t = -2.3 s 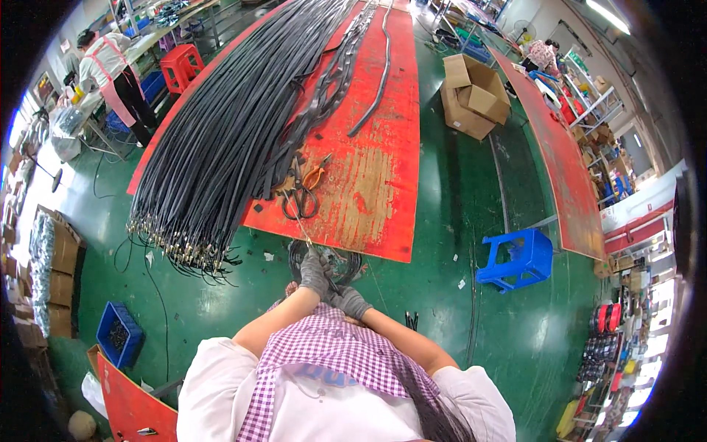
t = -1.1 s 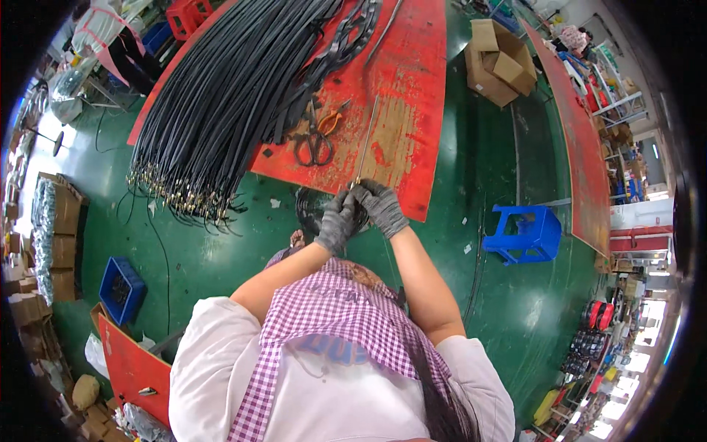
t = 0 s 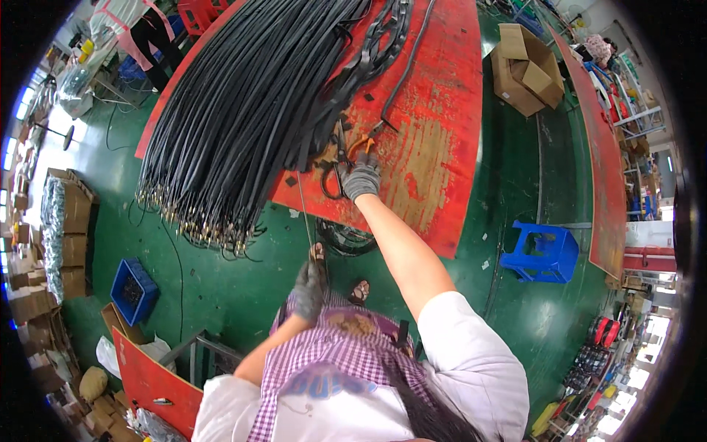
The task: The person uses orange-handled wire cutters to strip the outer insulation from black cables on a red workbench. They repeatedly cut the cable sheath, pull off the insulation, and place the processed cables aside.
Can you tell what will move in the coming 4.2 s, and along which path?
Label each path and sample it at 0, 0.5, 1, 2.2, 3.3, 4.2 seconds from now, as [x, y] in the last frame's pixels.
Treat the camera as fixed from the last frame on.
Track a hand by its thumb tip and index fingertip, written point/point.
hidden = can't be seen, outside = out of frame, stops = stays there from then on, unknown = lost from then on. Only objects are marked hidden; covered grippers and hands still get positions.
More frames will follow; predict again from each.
black cable with metal rod tip: [312, 254] [309, 229] [312, 205] [372, 213] [408, 216] [404, 201]
long black cable sleeve: [413, 53] [413, 53] [375, 77] [424, 152] stops
green pull cord: hidden hidden hidden [416, 216] [403, 260] [416, 219]
left hand: [314, 265]/[318, 266] [309, 237]/[313, 239] [313, 213]/[317, 219] [374, 219]/[380, 226] [409, 220]/[413, 228] [404, 205]/[405, 211]
right hand: [342, 168]/[366, 152] [327, 172]/[343, 150] [360, 133]/[376, 130] [440, 192]/[440, 194] [413, 286]/[402, 275] [415, 225]/[416, 218]

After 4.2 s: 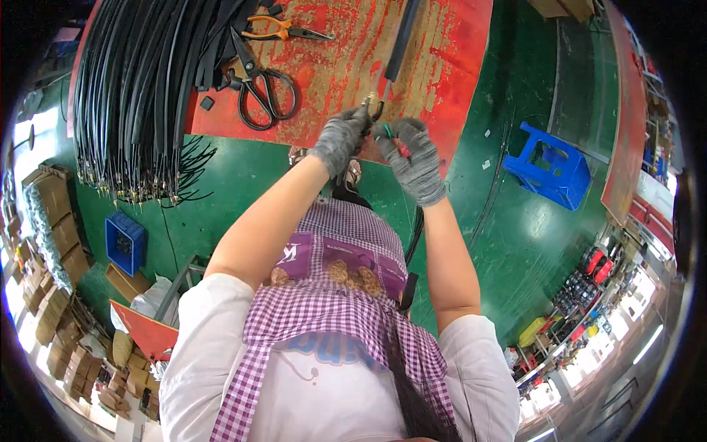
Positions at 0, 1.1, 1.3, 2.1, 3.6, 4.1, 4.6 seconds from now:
black cable with metal rod tip: [370, 104] [301, 154] [330, 119] [391, 181] [399, 236] [368, 186] [368, 162]
long black cable sleeve: [403, 39] [403, 39] [403, 39] [403, 39] [403, 39] [412, 20] [407, 6]
green pull cord: [388, 131] [341, 104] [333, 127] [376, 173] [396, 183] [379, 160] [381, 133]
left hand: [369, 109]/[372, 118] [293, 162]/[296, 177] [319, 132]/[326, 142] [369, 186]/[378, 179] [395, 91]/[395, 97] [423, 41]/[411, 56] [415, 22]/[403, 39]
right hand: [382, 145]/[385, 134] [330, 121]/[323, 110] [325, 140]/[318, 127] [384, 188]/[385, 177] [385, 256]/[373, 251] [365, 203]/[349, 208] [359, 175]/[346, 184]

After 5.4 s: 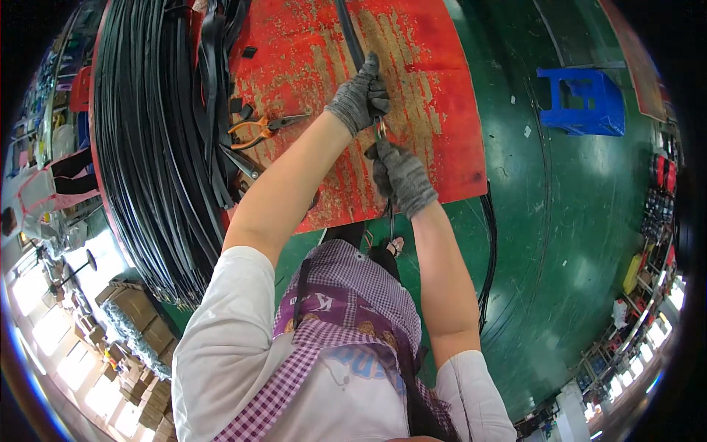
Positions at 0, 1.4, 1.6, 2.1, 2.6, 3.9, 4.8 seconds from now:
orange-handled pliers: [265, 128] [265, 128] [265, 128] [265, 128] [285, 123] [387, 138] [422, 214]
black cable with metal rod tip: [381, 131] [381, 153] [381, 193] [394, 189] [399, 178] [392, 205] [410, 231]
long black cable sleeve: [351, 39] [357, 14] [351, 20] [324, 32] [323, 41] [340, 47] [400, 115]
left hand: [372, 55]/[369, 81] [381, 36]/[384, 57] [388, 60]/[392, 82] [384, 108]/[395, 114] [400, 118]/[397, 107] [391, 131]/[386, 102] [402, 248]/[404, 240]
right hand: [381, 142]/[371, 161] [380, 141]/[372, 152] [389, 117]/[384, 136] [386, 146]/[392, 142] [283, 135]/[296, 133] [392, 142]/[387, 149] [418, 226]/[420, 225]

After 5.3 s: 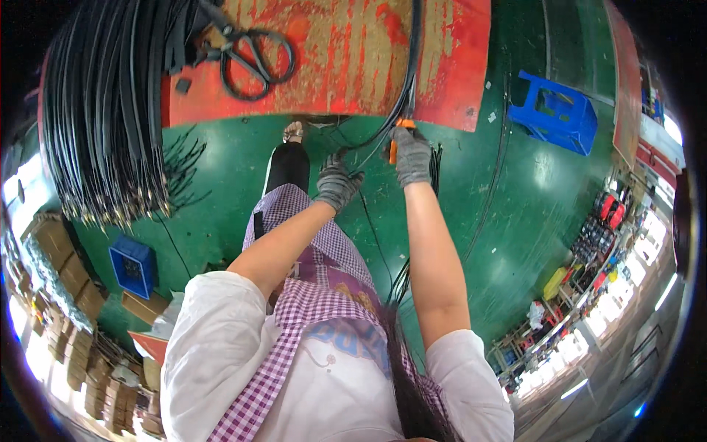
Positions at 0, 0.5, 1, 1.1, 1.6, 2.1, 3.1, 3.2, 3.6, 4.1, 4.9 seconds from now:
orange-handled pliers: [404, 124] [408, 110] [404, 112] [402, 111] [390, 103] [399, 107] [383, 103] [379, 101] [385, 102] [390, 106] [388, 101]
black cable with metal rod tip: [365, 144] [387, 132] [375, 164] [369, 162] [348, 164] [340, 154] [341, 160] [340, 164] [345, 137] [341, 165] [355, 151]
long black cable sleeve: [415, 46] [411, 55] [406, 40] [407, 36] outside outside outside outside outside outside outside
left hand: [361, 172]/[343, 145] [385, 145]/[371, 140] [377, 187]/[375, 189] [371, 186]/[369, 187] [353, 203]/[355, 204] [333, 194]/[333, 190] [349, 194]/[351, 197] [348, 194]/[350, 195] [329, 179]/[328, 171] [336, 214]/[337, 212] [353, 176]/[343, 163]
right hand: [396, 127]/[392, 131] [399, 112]/[399, 117] [397, 114]/[393, 123] [394, 115]/[390, 124] [382, 107]/[382, 111] [386, 111]/[382, 111] [376, 110]/[378, 113] [374, 104]/[374, 113] [359, 110]/[357, 111] [384, 108]/[381, 111] [381, 97]/[381, 105]

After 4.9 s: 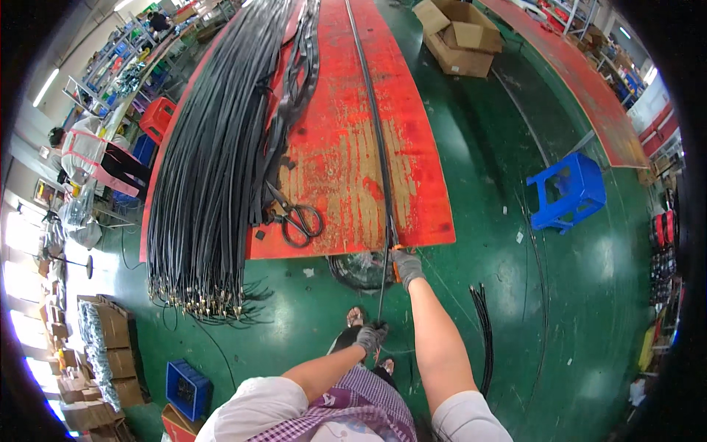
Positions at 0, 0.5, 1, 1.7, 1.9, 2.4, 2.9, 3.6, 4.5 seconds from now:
orange-handled pliers: [395, 248] [389, 246] [391, 248] [391, 247] [395, 247] [394, 247] [392, 247] [395, 247] [391, 199]
black cable with metal rod tip: [382, 293] [370, 292] [379, 294] [378, 279] [384, 267] [384, 269] [380, 255] [384, 234] [377, 199]
long black cable sleeve: [374, 110] [370, 148] [374, 158] [373, 156] [377, 154] [380, 164] [377, 165] [377, 163] [363, 125]
left hand: [384, 313]/[375, 304] [370, 317]/[359, 308] [385, 307]/[384, 308] [383, 296]/[380, 295] [386, 280]/[384, 278] [388, 286]/[387, 282] [378, 271]/[376, 263] [379, 230]/[374, 225] [376, 208]/[379, 210]
right hand: [389, 246]/[393, 253] [386, 253]/[388, 256] [387, 252]/[389, 258] [387, 250]/[388, 257] [390, 248]/[389, 255] [388, 250]/[390, 260] [387, 249]/[387, 253] [389, 249]/[391, 253] [387, 200]/[389, 210]

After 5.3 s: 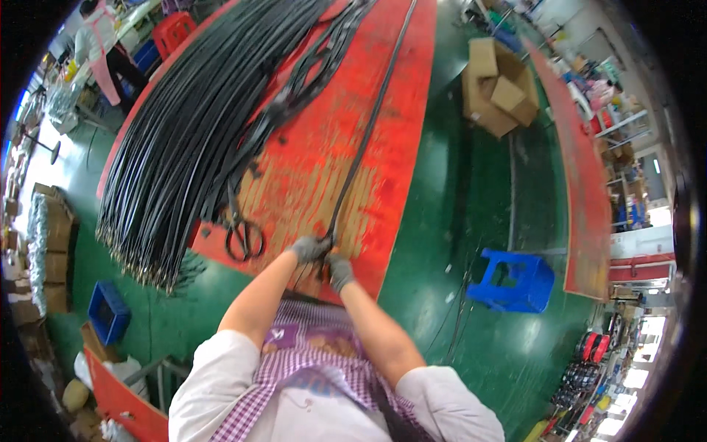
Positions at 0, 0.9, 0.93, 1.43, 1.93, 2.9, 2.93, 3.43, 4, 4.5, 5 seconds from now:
orange-handled pliers: [329, 254] [315, 244] [319, 246] [332, 250] [328, 249] [327, 247] [329, 248] [328, 248] [327, 247] [305, 241] [322, 245]
long black cable sleeve: [373, 116] [354, 78] [361, 82] [385, 90] [375, 89] [374, 88] [377, 89] [377, 86] [375, 77] [344, 67] [366, 76]
left hand: [329, 244]/[323, 246] [318, 236]/[316, 239] [320, 237]/[318, 240] [325, 240]/[324, 243] [318, 236]/[315, 235] [321, 240]/[320, 240] [321, 240]/[319, 240] [323, 239]/[322, 241] [321, 235]/[319, 237] [300, 235]/[304, 229] [322, 238]/[320, 238]
right hand: [324, 251]/[322, 254] [317, 246]/[315, 250] [320, 247]/[317, 252] [324, 250]/[321, 254] [321, 248]/[319, 254] [320, 247]/[317, 255] [320, 247]/[317, 254] [319, 249]/[317, 256] [316, 246]/[315, 251] [301, 242]/[299, 248] [323, 247]/[319, 254]

